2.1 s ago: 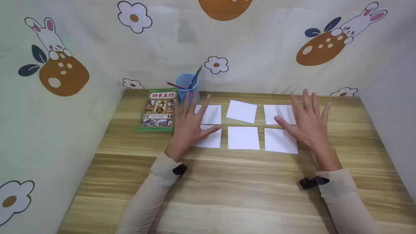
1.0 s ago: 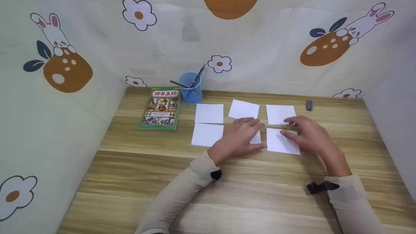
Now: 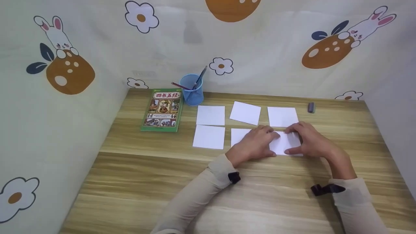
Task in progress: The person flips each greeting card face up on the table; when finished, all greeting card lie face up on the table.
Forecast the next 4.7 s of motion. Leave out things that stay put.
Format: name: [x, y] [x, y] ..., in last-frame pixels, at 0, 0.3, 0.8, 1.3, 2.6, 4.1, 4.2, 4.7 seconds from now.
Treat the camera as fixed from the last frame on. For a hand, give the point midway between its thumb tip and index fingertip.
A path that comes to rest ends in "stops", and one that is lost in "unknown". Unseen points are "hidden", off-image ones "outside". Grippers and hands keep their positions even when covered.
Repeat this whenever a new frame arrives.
sunflower greeting card: [285, 144] [284, 145] [284, 146] [282, 127] [290, 145] stops
left hand: [275, 147] [276, 145] [278, 140] [284, 121] [268, 146] [237, 142] [237, 142] [240, 140]
right hand: [283, 145] [280, 144] [282, 138] [285, 128] [284, 137] [246, 141] stops

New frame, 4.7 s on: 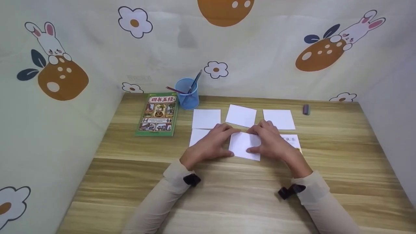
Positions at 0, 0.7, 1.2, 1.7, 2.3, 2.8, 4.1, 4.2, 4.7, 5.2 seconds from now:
left hand: [236, 144] [235, 127] [236, 142] [232, 144] [227, 143] [208, 139] [204, 140] [205, 136] [207, 123] [203, 138]
right hand: [245, 144] [239, 135] [242, 142] [241, 147] [237, 142] [214, 144] [206, 146] [205, 144] [205, 132] [209, 138]

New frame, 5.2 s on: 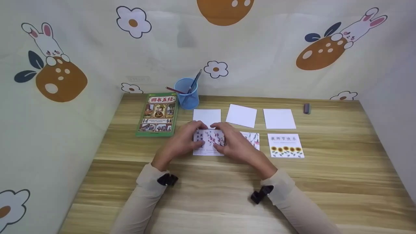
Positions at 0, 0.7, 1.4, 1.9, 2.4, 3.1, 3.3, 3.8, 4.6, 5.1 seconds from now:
sunflower greeting card: [286, 146] [286, 146] [286, 146] [286, 146] [286, 146] [286, 146] [285, 147] [279, 157] [277, 157] [282, 151]
calligraphy greeting card (桃李满天下): [280, 119] [280, 119] [280, 119] [280, 119] [280, 119] [280, 119] [282, 117] [288, 114] [282, 124] [282, 123]
left hand: [203, 138] [204, 140] [208, 138] [236, 138] [270, 136] [275, 136] [277, 131] [282, 135] [276, 156] [278, 159]
right hand: [210, 138] [210, 151] [209, 145] [253, 132] [281, 130] [282, 130] [281, 131] [290, 119] [287, 124] [285, 127]

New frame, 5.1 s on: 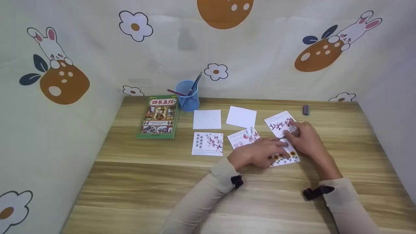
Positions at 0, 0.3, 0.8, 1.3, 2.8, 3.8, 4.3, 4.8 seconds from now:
pink carnation greeting card: [246, 140] [246, 141] [244, 140] [235, 143] [236, 143] [236, 143] [237, 144] [241, 145]
left hand: [279, 160] [278, 157] [258, 149] [267, 155] [272, 132] [230, 125] [232, 128] [235, 132]
right hand: [285, 129] [281, 131] [278, 130] [274, 126] [276, 126] [250, 128] [245, 130] [244, 134]

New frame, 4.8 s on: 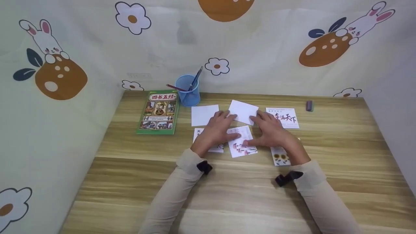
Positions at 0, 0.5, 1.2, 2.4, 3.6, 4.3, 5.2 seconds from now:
calligraphy greeting card (老师您辛苦了): [243, 112] [241, 113] [244, 116] [244, 115] [248, 100] [244, 100] [245, 110]
left hand: [236, 128] [234, 137] [233, 142] [236, 117] [235, 106] [234, 108] [233, 115]
right hand: [245, 130] [244, 134] [244, 142] [249, 121] [250, 110] stops

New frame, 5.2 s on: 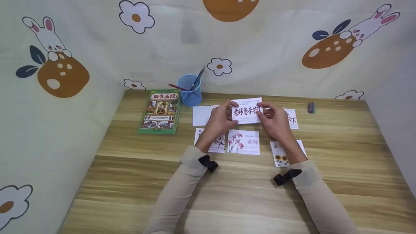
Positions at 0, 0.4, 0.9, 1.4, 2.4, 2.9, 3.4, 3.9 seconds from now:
calligraphy greeting card (师恩难忘): [206, 116] [206, 116] [206, 116] [207, 116] [212, 111] [220, 107] [210, 108] [211, 112]
left hand: [235, 115] [232, 122] [232, 119] [208, 120] [208, 107] [206, 108] [199, 107] [207, 119]
right hand: [254, 111] [250, 119] [247, 119] [219, 127] [211, 124] [223, 112] [221, 112] [218, 119]

